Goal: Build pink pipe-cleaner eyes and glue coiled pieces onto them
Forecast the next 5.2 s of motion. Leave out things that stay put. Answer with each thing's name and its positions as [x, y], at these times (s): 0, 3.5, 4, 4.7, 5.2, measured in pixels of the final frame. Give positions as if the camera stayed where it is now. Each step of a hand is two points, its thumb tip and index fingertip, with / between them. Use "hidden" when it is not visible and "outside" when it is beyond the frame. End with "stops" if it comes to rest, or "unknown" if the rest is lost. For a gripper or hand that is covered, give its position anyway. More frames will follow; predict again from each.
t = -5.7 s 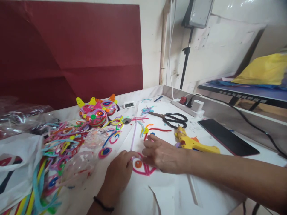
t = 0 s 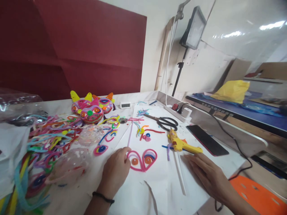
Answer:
right hand: [192, 164]/[185, 158] [193, 172]/[180, 169] [147, 160]/[140, 161] [146, 161]/[142, 161] [152, 150]/[147, 149]

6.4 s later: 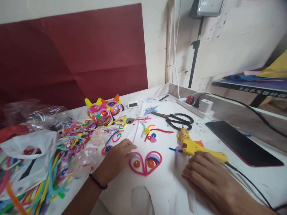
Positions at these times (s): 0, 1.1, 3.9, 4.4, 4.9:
left hand: [133, 151]/[138, 151] [140, 155]/[143, 158] [125, 169]/[130, 170] [122, 168]/[129, 170] [123, 169]/[131, 168]
right hand: [193, 175]/[185, 181] [194, 173]/[187, 169] [182, 172]/[172, 171] [146, 162]/[144, 162] [144, 162]/[142, 163]

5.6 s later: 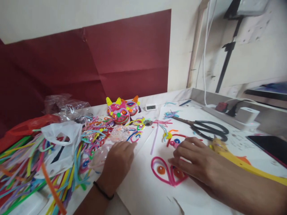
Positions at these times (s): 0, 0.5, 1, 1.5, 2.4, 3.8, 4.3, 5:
left hand: [133, 150]/[138, 146] [123, 143]/[125, 142] [110, 135]/[108, 138] [81, 134]/[82, 128] [82, 142]/[84, 140] [92, 140]/[87, 139] [94, 134]/[92, 137] [150, 150]/[152, 152]
right hand: [181, 166]/[172, 169] [200, 150]/[191, 148] [194, 167]/[181, 162] [195, 166]/[186, 160] [201, 156]/[194, 152] [205, 146]/[197, 147] [208, 140]/[201, 144] [211, 136]/[204, 139]

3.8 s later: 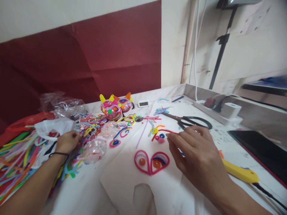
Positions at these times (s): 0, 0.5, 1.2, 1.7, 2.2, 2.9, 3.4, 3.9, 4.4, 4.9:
left hand: [83, 136]/[80, 135] [84, 130]/[83, 133] [132, 144]/[136, 146] [123, 143]/[127, 140] [125, 147]/[131, 146] [129, 150]/[128, 156] [118, 140]/[111, 151] [106, 136]/[100, 148] [112, 139]/[106, 150] [111, 137]/[105, 149]
right hand: [174, 140]/[168, 141] [176, 135]/[173, 139] [181, 131]/[176, 134] [181, 131]/[174, 131] [172, 138]/[168, 141] [172, 138]/[164, 136] [173, 140]/[165, 139] stops

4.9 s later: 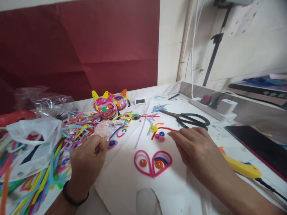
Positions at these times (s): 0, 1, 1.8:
left hand: [107, 138]/[100, 152] [107, 148]/[115, 145] [120, 152]/[126, 143]
right hand: [177, 138]/[168, 138] [187, 127]/[178, 127] [166, 137]/[161, 139]

